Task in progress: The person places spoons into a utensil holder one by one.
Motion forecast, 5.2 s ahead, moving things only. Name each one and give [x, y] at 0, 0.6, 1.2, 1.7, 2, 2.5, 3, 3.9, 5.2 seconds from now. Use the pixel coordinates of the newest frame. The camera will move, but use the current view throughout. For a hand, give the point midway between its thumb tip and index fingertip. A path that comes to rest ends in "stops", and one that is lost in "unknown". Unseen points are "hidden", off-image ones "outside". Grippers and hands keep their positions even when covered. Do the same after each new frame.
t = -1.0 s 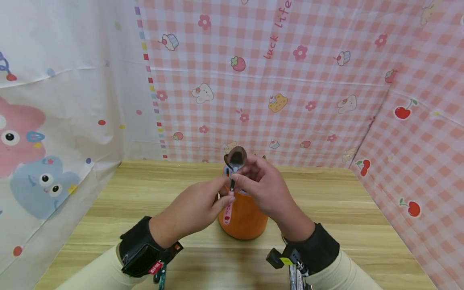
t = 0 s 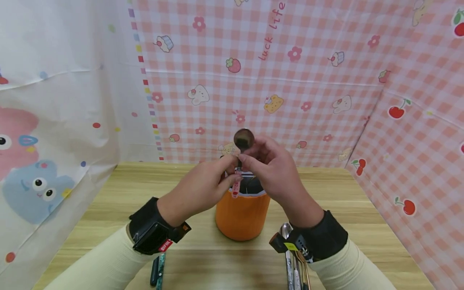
silver spoon with pink handle: [239, 164] [241, 167] [237, 173] [235, 178] hidden hidden hidden hidden hidden
left hand: [238, 175] [241, 174] [237, 178] [229, 182] [225, 182] [214, 189] [204, 195] [186, 212] [165, 243]
right hand: [240, 151] [239, 155] [238, 164] [238, 166] [237, 166] [219, 178] [205, 189] [189, 204] [165, 233]

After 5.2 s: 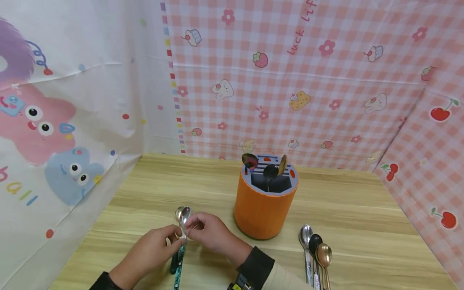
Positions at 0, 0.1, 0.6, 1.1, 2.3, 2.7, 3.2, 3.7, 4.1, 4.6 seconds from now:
gold spoon with dark green handle: [177, 240] [177, 240] [177, 240] [177, 240] [173, 231] [172, 231] [170, 230] [164, 225] [172, 230] [177, 230]
left hand: [186, 235] [185, 238] [182, 246] [181, 248] [174, 248] [176, 248] [174, 247] [172, 241] [180, 245] [190, 246]
right hand: [187, 225] [186, 227] [182, 234] [181, 236] [181, 240] [180, 241] [179, 237] [179, 234] [182, 228] [190, 217]

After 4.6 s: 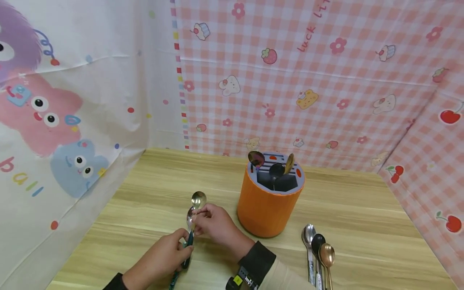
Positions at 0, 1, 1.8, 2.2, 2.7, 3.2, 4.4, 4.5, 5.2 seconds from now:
gold spoon with dark green handle: [192, 230] [209, 214] [230, 197] [246, 185] [264, 168] [275, 161] [264, 171] stops
left hand: [193, 242] [211, 221] [231, 206] [246, 194] [262, 178] [274, 168] [262, 178] [260, 179] [232, 191]
right hand: [194, 213] [210, 197] [232, 182] [248, 171] [266, 153] [277, 144] [271, 155] [268, 158] [236, 179]

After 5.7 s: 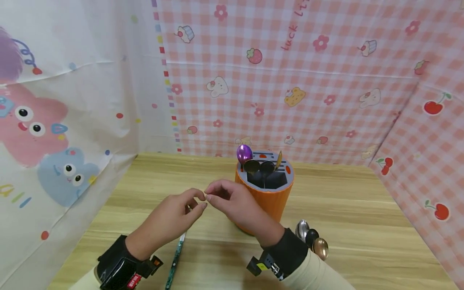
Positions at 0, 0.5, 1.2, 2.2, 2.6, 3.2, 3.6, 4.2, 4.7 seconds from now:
silver spoon with teal marbled handle: [178, 251] [178, 251] [178, 251] [169, 239] [170, 239] [172, 238] [178, 234] [181, 231] [182, 234]
left hand: [206, 201] [194, 217] [186, 236] [182, 243] [181, 243] [184, 239] [189, 236] [193, 235] [193, 235]
right hand: [206, 193] [192, 206] unknown

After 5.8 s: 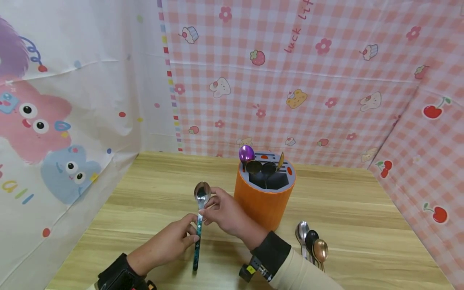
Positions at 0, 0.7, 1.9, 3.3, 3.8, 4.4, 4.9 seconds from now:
silver spoon with teal marbled handle: [199, 226] [207, 220] [221, 205] [241, 178] [250, 167] [262, 155] [265, 154]
left hand: [201, 226] [208, 222] [221, 207] [241, 182] [249, 173] [261, 160] [265, 158]
right hand: [201, 198] [208, 194] [222, 179] [243, 153] [253, 143] [265, 132] [269, 131]

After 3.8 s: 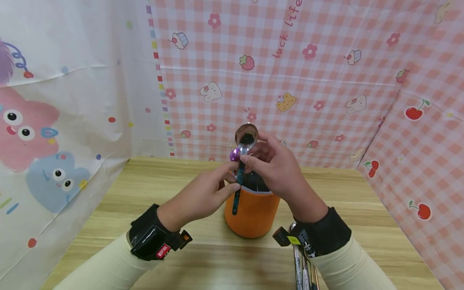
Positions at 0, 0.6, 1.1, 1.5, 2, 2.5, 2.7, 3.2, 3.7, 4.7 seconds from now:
silver spoon with teal marbled handle: [241, 169] [252, 157] [255, 156] [257, 156] [249, 172] [242, 174] stops
left hand: [240, 175] [251, 162] [255, 160] [256, 158] [246, 173] [248, 185] [254, 193] [267, 205] [273, 213] [286, 235]
right hand: [243, 146] [254, 135] [258, 134] [259, 135] [253, 153] [263, 163] [266, 170] [270, 184] [275, 199] [286, 226]

